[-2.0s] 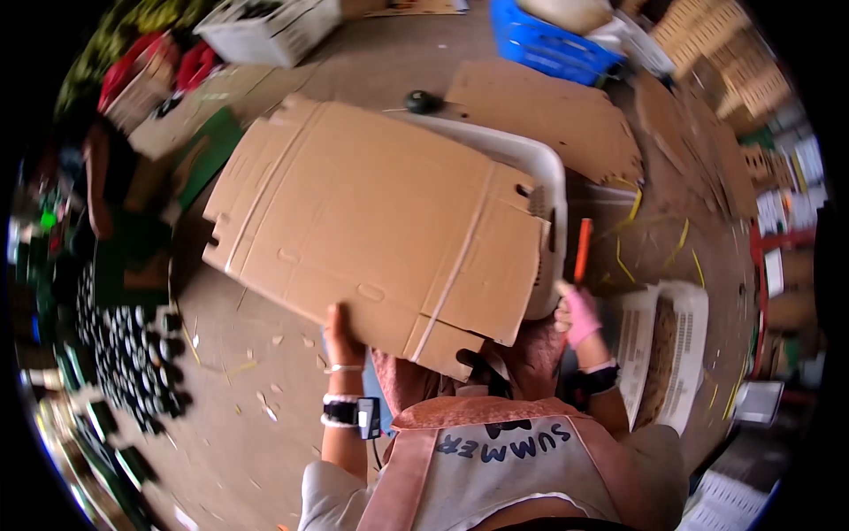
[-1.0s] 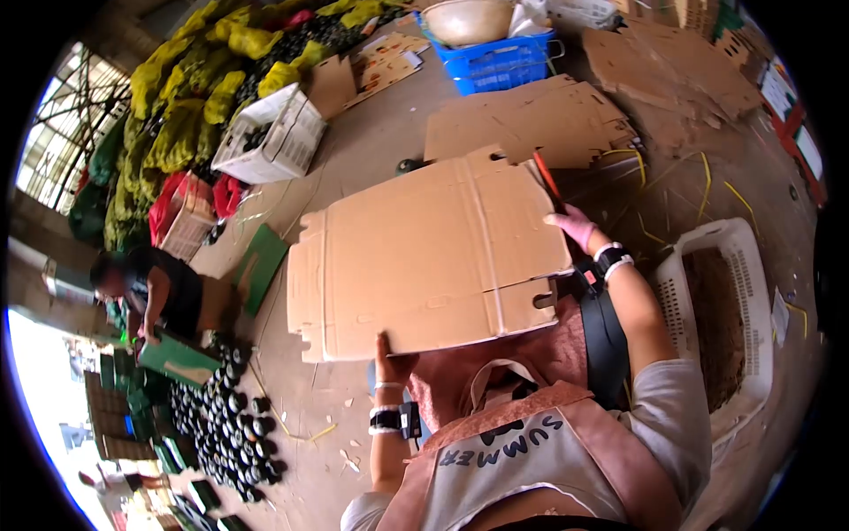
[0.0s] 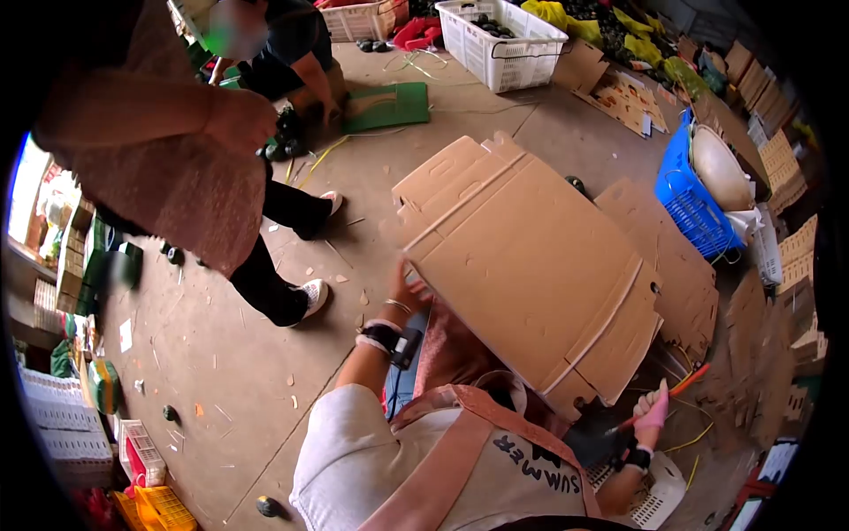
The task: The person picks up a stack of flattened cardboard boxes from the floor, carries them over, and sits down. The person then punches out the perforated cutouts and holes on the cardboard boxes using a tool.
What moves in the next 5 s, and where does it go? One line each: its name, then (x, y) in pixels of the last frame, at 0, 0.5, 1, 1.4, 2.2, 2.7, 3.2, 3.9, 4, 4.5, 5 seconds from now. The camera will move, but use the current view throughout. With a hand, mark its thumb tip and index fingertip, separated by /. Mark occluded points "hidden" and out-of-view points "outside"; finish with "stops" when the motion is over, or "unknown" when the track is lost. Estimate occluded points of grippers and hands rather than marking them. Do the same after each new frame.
orange pointed metal chisel: (659, 398) (646, 393) hidden hidden hidden hidden (675, 395) (706, 290) (707, 337) (679, 391) (674, 391)
left hand: (402, 258)/(416, 274) (425, 163)/(404, 182) (446, 169)/(439, 191) (445, 169)/(436, 191) (452, 171)/(439, 197) (456, 178)/(443, 203) (458, 179)/(445, 202) (457, 177)/(440, 194) (456, 179)/(440, 194) (455, 178)/(433, 193) (455, 176)/(433, 191)
right hand: (667, 378)/(659, 404) (640, 380)/(624, 388) (644, 360)/(620, 360) (643, 362)/(617, 359) (646, 363)/(621, 364) (650, 367)/(626, 369) (678, 380)/(673, 392) (712, 266)/(696, 269) (723, 304)/(716, 310) (693, 372)/(674, 384) (695, 374)/(676, 388)

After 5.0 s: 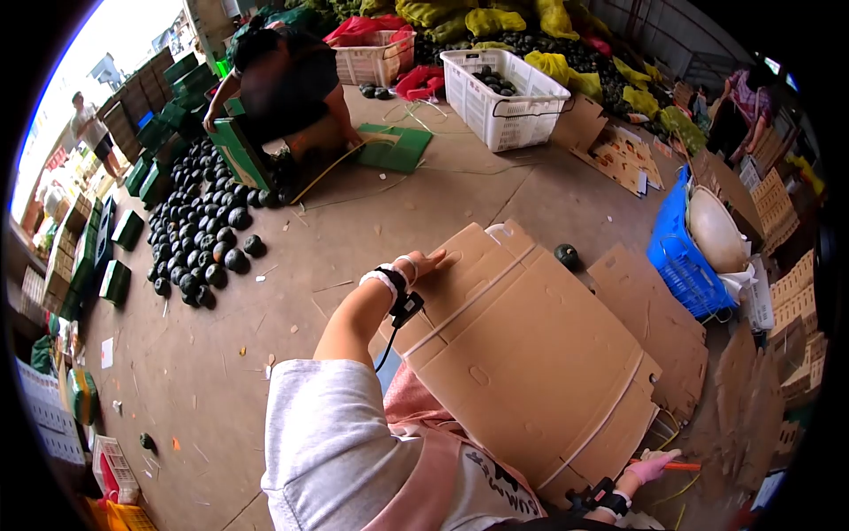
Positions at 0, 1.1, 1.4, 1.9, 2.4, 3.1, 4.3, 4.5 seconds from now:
orange pointed metal chisel: (657, 465) (672, 457) (665, 444) (666, 450) (669, 464) (664, 466) (523, 221) (516, 191)
left hand: (448, 252)/(424, 264) (450, 261)/(423, 270) (449, 263)/(425, 270) (450, 267)/(426, 272) (448, 267)/(420, 271) (452, 269)/(424, 272) (444, 290)/(415, 274) (443, 296)/(415, 288)
right hand: (680, 447)/(659, 462) (688, 443)/(677, 444) (676, 430)/(668, 426) (678, 432)/(664, 445) (683, 443)/(670, 454) (678, 447)/(660, 462) (511, 201)/(504, 235) (500, 175)/(494, 209)

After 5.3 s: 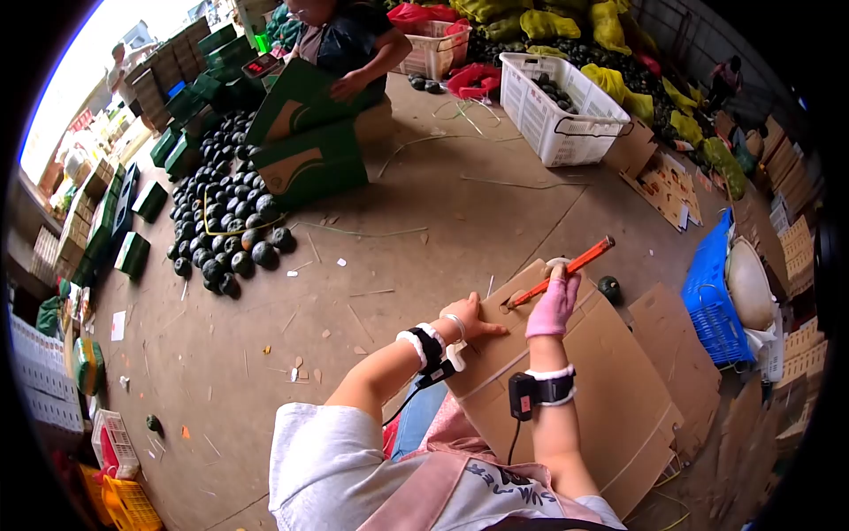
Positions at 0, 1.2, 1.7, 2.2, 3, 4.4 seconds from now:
orange pointed metal chisel: (558, 275) (573, 283) (563, 292) (557, 278) (567, 279) (561, 277)
right hand: (561, 264)/(556, 264) (565, 261)/(557, 285) (566, 259)/(559, 284) (555, 246)/(553, 277) (572, 262)/(562, 277) (566, 253)/(555, 270)

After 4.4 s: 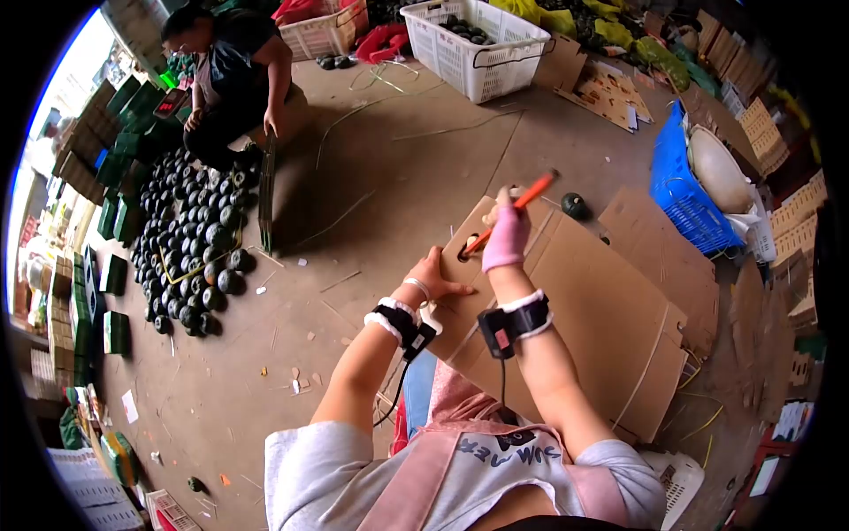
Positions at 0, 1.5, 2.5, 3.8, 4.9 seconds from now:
strapped stack of flattened cardboard boxes: (568, 308) (560, 327) (571, 307) (561, 321) (559, 322)
orange pointed metal chisel: (511, 210) (573, 167) (495, 213) (565, 252) (703, 218)
left hand: (470, 287)/(442, 250) (471, 294)/(441, 257) (471, 296)/(440, 256) (512, 322)/(494, 312) (513, 326)/(493, 317)
right hand: (508, 185)/(502, 205) (600, 112)/(585, 168) (480, 183)/(484, 216) (565, 217)/(561, 253) (739, 183)/(711, 225)

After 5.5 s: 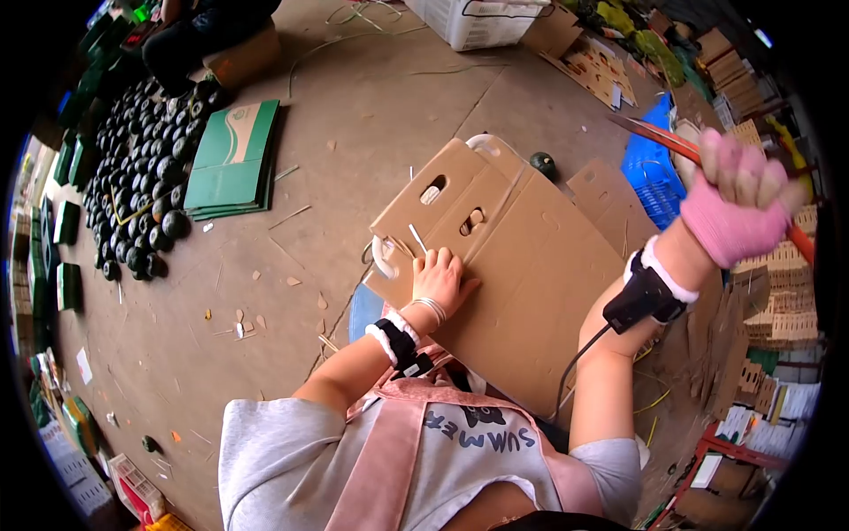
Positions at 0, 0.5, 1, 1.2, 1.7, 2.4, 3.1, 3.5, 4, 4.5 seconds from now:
orange pointed metal chisel: (723, 170) (544, 208) (513, 210) (648, 193) (527, 203) (478, 218) (567, 215) (484, 225) (557, 239) (559, 267)
right hand: (789, 175)/(760, 210) (569, 174)/(555, 205) (508, 195)/(500, 227) (681, 161)/(658, 194) (508, 180)/(504, 203) (478, 186)/(479, 211) (586, 184)/(566, 222) (462, 211)/(464, 216) (588, 203)/(578, 237) (545, 236)/(547, 246)

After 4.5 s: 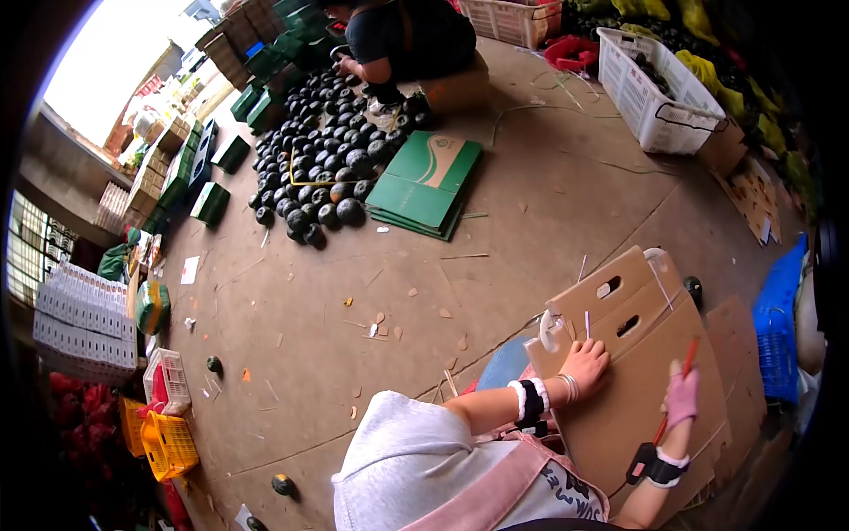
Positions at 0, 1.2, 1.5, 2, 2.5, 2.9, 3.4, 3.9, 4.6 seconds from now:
strapped stack of flattened cardboard boxes: (639, 385) (644, 387) (639, 379) (656, 399) (641, 413) (633, 412) (650, 415) (655, 427) (649, 409)
orange pointed metal chisel: (678, 392) (659, 417) (650, 449) (642, 450) (640, 451) (681, 511) (650, 522) (667, 530) (663, 513)
left hand: (606, 377)/(602, 361) (606, 373)/(600, 357) (606, 371)/(600, 361) (609, 375)/(620, 336) (551, 398)/(536, 381) (568, 407)/(551, 402) (586, 393)/(591, 391) (574, 381)/(580, 379) (547, 304)/(550, 314)
right hand: (678, 360)/(676, 369) (642, 424)/(675, 401) (625, 456)/(661, 425) (628, 455)/(665, 426) (623, 451)/(664, 421) (680, 492)/(683, 491) (662, 510)/(658, 501) (677, 520)/(678, 505) (673, 496)/(664, 494)

